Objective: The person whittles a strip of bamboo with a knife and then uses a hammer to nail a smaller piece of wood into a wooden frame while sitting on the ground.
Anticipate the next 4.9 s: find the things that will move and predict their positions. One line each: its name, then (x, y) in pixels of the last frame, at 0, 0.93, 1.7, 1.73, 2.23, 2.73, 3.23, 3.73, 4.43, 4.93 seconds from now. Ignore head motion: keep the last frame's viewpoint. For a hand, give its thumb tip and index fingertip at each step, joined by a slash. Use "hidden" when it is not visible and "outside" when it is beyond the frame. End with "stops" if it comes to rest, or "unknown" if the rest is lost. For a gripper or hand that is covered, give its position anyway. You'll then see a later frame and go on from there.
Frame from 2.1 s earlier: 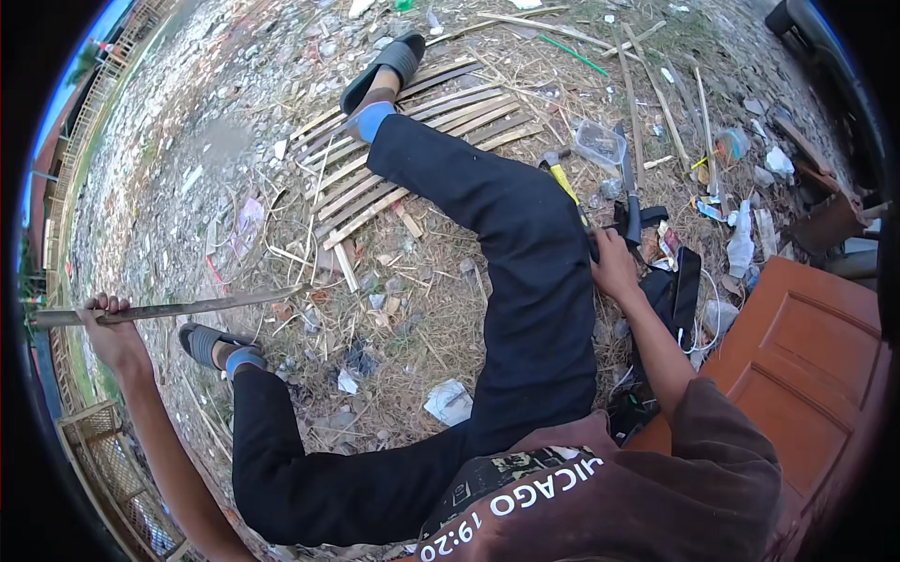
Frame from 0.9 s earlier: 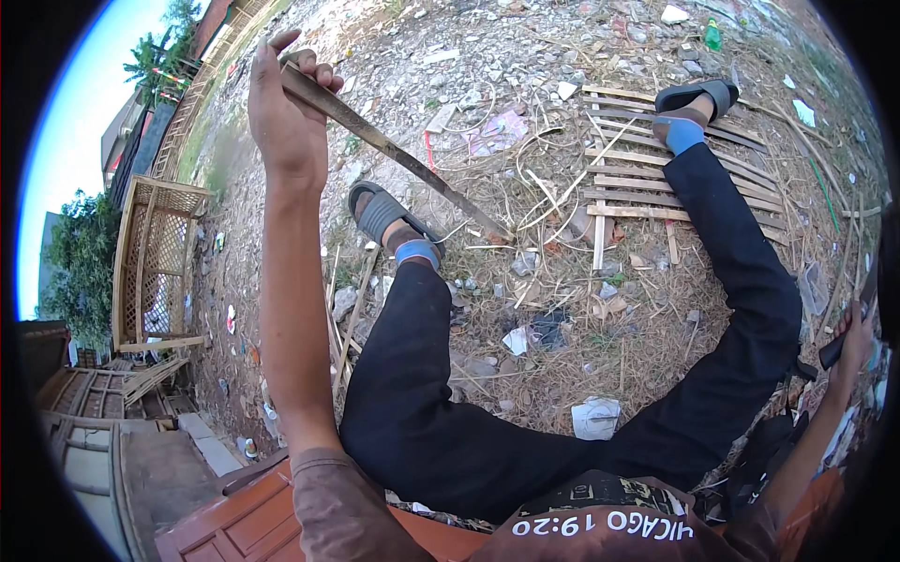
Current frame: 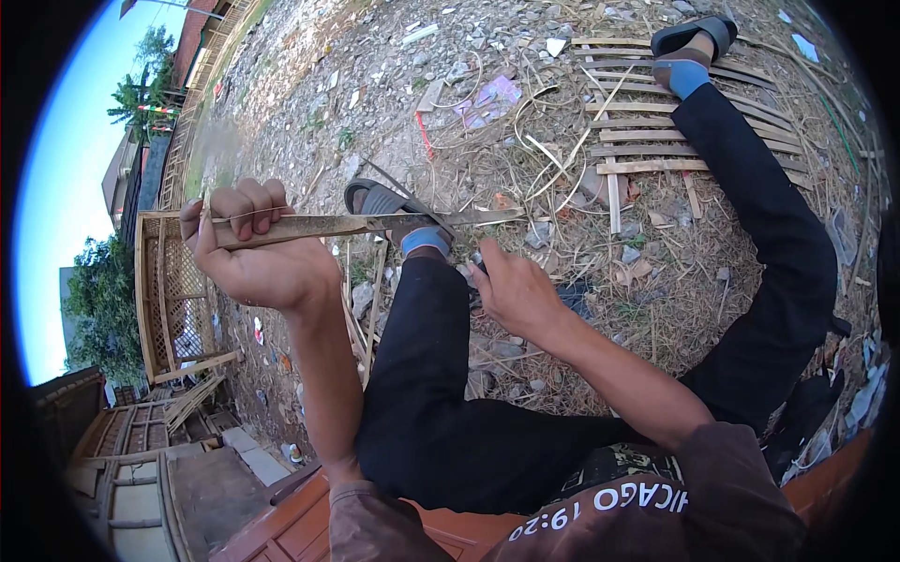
long bamboo strip: (359, 225) (382, 230) (379, 238) (391, 231) (349, 257) (353, 270) (363, 262) (366, 259) (370, 255) (373, 251)
black-handled knife: (436, 221) (459, 213) (456, 221) (488, 221) (539, 235) (533, 256) (523, 246) (533, 249) (491, 251) (543, 245)
left hand: (206, 219)/(206, 208) (198, 233)/(207, 223) (186, 247)/(194, 230) (191, 245)/(200, 228) (136, 308)/(148, 328) (158, 279)/(173, 304) (163, 271)/(181, 295) unknown
right hand: (473, 269)/(488, 259) (486, 249)/(497, 232) (497, 261)/(505, 250) (516, 258)/(524, 248) (548, 264)/(561, 257) (556, 288)/(565, 275) (541, 284)/(551, 274) (554, 280)/(566, 273) (540, 303)/(553, 291) (557, 277)/(570, 272)

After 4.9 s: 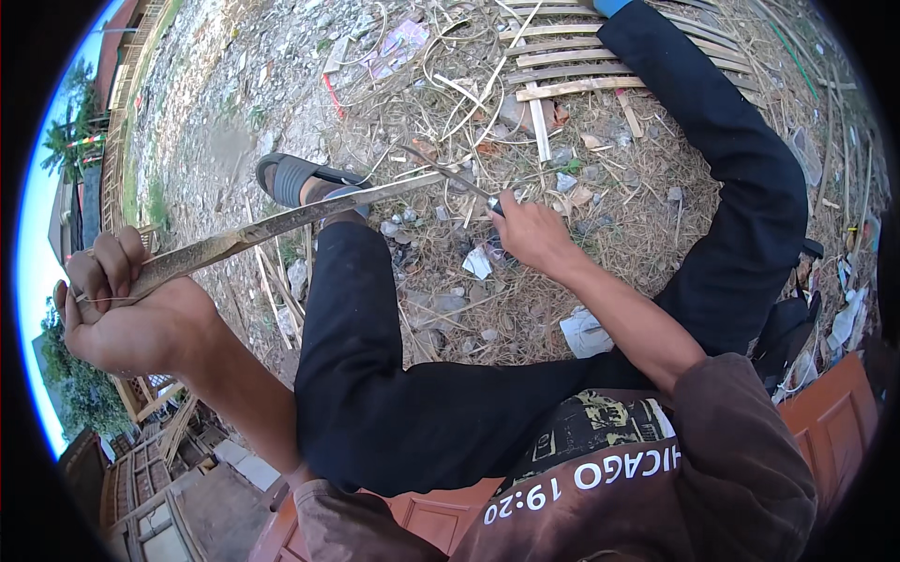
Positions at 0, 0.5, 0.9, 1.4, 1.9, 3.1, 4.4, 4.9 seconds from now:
long bamboo strip: (260, 230) (259, 236) (262, 225) (263, 226) (267, 212) (260, 231) (267, 235) (267, 239)
black-handled knife: (464, 184) (467, 193) (470, 184) (463, 195) (475, 198) (452, 196) (447, 188) (445, 188)
left hand: (73, 293)/(96, 311) (67, 297)/(89, 318) (66, 280)/(82, 287) (63, 279)/(78, 267) (69, 258)/(100, 269) (58, 309)/(101, 290) (62, 320)/(105, 303) (65, 319)/(105, 304)
right hand: (487, 216)/(501, 208) (491, 227)/(505, 224) (489, 208)/(494, 224) (492, 229)/(508, 228) (485, 219)/(498, 226) (479, 239)/(480, 215) (484, 227)/(491, 213) (486, 224)/(499, 218)

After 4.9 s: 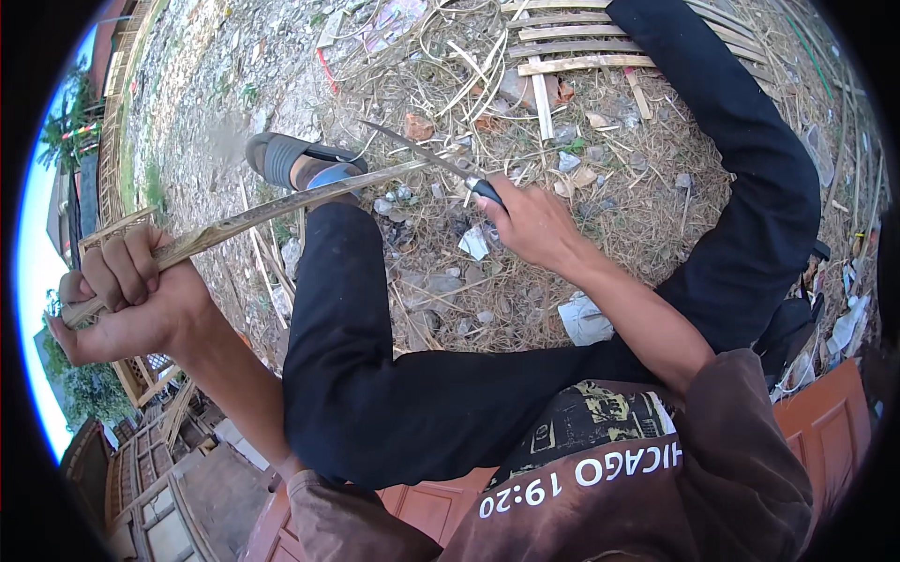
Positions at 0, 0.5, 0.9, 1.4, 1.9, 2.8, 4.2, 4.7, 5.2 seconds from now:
long bamboo strip: (250, 219) (248, 211) (241, 221) (249, 207) (301, 219) (316, 217) (326, 223) (306, 213) (311, 212)
black-handled knife: (443, 163) (475, 164) (385, 193) (480, 168) (544, 195) (520, 201) (534, 196) (533, 190) (531, 201)
left hand: (51, 319)/(89, 298) (51, 313)/(89, 288) (53, 324)/(86, 299) (55, 307)/(91, 285) (52, 318)/(85, 318) (49, 305)/(91, 311) (51, 367)/(102, 355) (44, 321)/(95, 316) (54, 293)/(95, 293)
right hand: (485, 201)/(499, 196) (495, 188)/(503, 193) (466, 228)/(468, 204) (493, 196)/(505, 195) (561, 234)/(566, 212) (558, 249)/(564, 227) (558, 239)/(569, 237) (556, 230)/(564, 232) (559, 241)/(573, 235)

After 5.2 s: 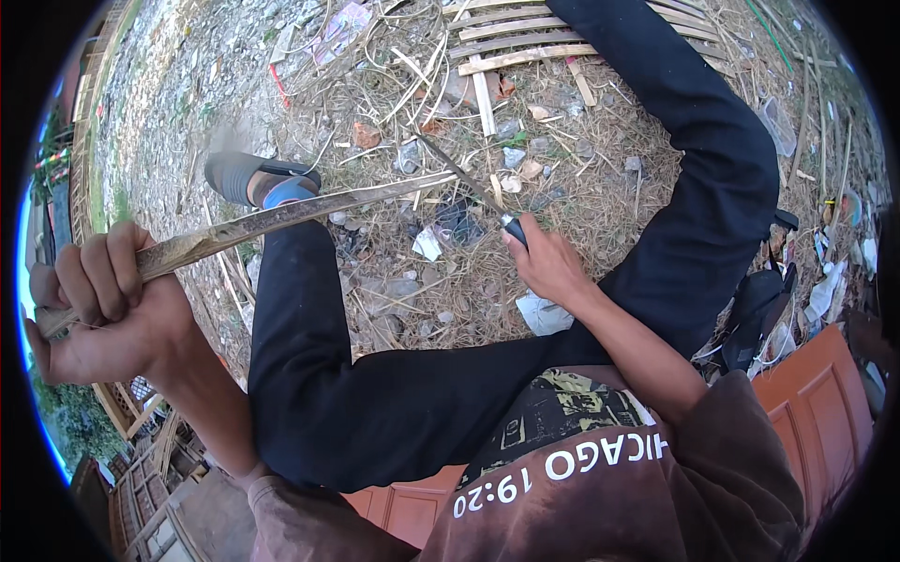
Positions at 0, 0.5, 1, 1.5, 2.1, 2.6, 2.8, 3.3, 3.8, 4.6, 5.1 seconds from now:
long bamboo strip: (256, 223) (252, 216) (254, 213) (251, 198) (247, 210) (252, 204) (247, 204) (255, 200) (219, 228) (207, 238) (209, 241)
black-handled knife: (481, 194) (457, 195) (475, 191) (508, 196) (502, 208) (495, 192) (494, 184) (499, 192) (445, 183) (421, 182) (371, 217)
right hand: (511, 231)/(526, 224) (497, 243)/(511, 234) (491, 233)/(506, 229) (514, 219)/(529, 227) (515, 225)/(530, 235) (522, 230)/(538, 227) (522, 224)/(536, 233) (524, 238)/(540, 236) (475, 217)/(495, 221) (449, 219)/(470, 221) (430, 235)/(449, 231)

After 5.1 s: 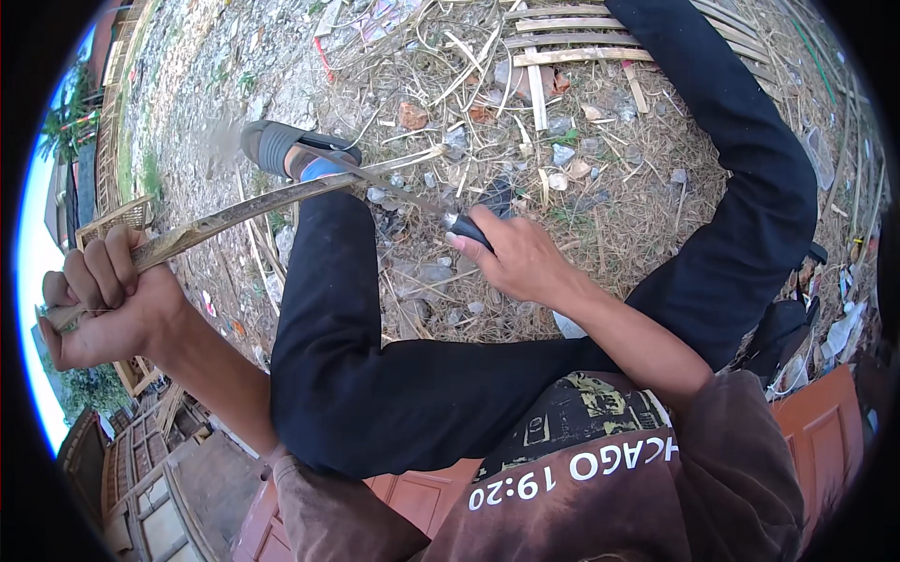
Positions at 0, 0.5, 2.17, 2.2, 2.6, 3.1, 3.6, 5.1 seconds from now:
black-handled knife: (415, 201) (450, 162) (487, 182) (487, 180) (472, 171) (437, 167) (468, 166) (494, 177)
left hand: (48, 319)/(80, 312) (46, 317)/(80, 310) (41, 319)/(80, 310) (41, 321)/(79, 311) (43, 319)/(80, 311) (49, 328)/(83, 319) (64, 398)/(92, 350) (61, 369)/(92, 335)
right hand: (474, 227)/(493, 224) (488, 205)/(509, 208) (497, 200)/(508, 205) (498, 198)/(505, 210) (485, 207)/(500, 214) (477, 204)/(492, 210) (478, 191)/(493, 203) (500, 190)/(517, 204)

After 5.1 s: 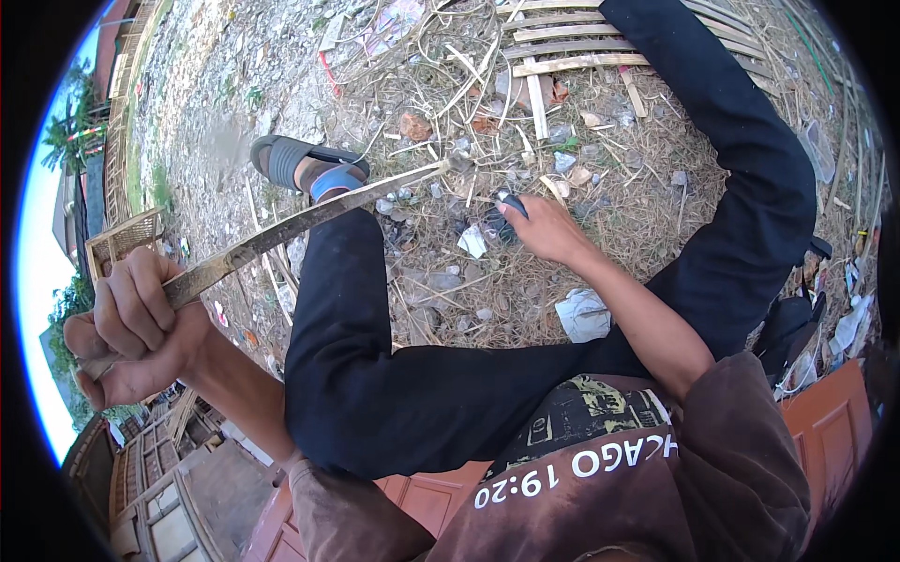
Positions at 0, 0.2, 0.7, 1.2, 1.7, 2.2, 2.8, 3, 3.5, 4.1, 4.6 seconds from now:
long bamboo strip: (264, 240) (260, 234) (255, 237) (261, 231) (265, 226) (262, 225) (266, 244) (286, 218) (374, 111) (328, 102) (212, 211)
black-handled knife: (492, 188) (398, 208) (347, 239) (343, 188) (461, 188) (486, 199) (454, 138) (436, 192) (395, 121) (417, 103) (531, 186)
left hand: (82, 379)/(112, 349) (72, 354)/(108, 345) (69, 331)/(106, 334) (61, 323)/(102, 329) (64, 328)/(99, 330) (64, 324)/(98, 323) (79, 286)/(108, 292) (109, 213)/(135, 209) (299, 176)/(287, 153) (343, 249)/(313, 197) (64, 340)/(114, 268)
right hand: (498, 201)/(517, 214) (438, 248)/(463, 248) (406, 282)/(427, 266) (394, 237)/(417, 230) (479, 219)/(495, 225) (486, 223)/(503, 232) (472, 229)/(494, 191) (495, 256)/(509, 229) (427, 197)/(460, 196) (450, 132)/(451, 164) (554, 254)/(566, 256)

